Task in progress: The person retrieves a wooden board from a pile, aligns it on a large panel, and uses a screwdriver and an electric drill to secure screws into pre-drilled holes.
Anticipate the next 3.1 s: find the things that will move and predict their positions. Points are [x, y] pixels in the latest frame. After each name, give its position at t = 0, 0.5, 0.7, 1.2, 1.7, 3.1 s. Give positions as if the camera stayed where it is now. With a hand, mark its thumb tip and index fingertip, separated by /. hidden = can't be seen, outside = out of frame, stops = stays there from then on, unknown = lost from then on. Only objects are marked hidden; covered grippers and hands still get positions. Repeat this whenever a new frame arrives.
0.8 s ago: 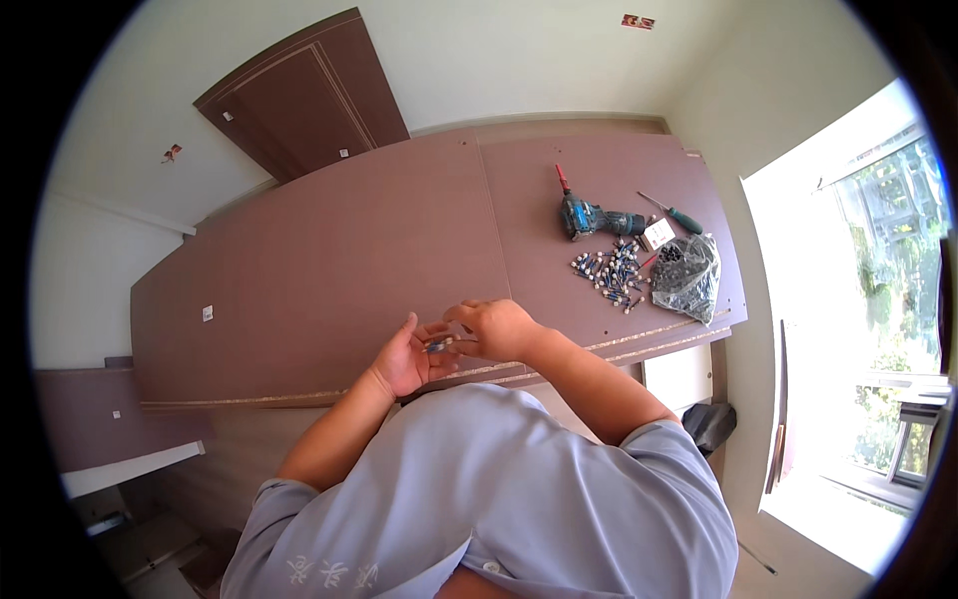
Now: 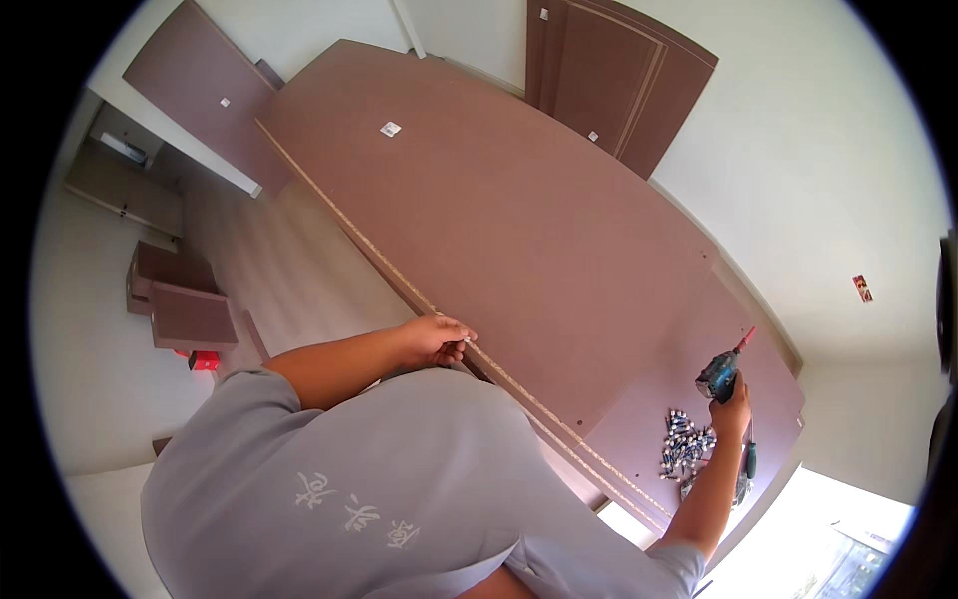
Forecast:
cordless drill with red bit: [720, 377] [461, 298] [379, 237] [325, 178] [320, 154] [296, 141]
handful of metal screws: [478, 297] [438, 256] [394, 225] hidden hidden [332, 192]
single metal screw: hidden hidden [400, 226] [350, 199] [335, 182] hidden
left hand: [466, 331]/[474, 339] [440, 243]/[448, 242] [396, 212]/[404, 211] [348, 194]/[352, 191] [342, 221]/[351, 217] [329, 189]/[333, 187]
right hand: [721, 404]/[735, 375] [476, 345]/[492, 310] [402, 290]/[418, 258] [346, 221]/[356, 202] [345, 182]/[354, 183] [323, 170]/[335, 161]

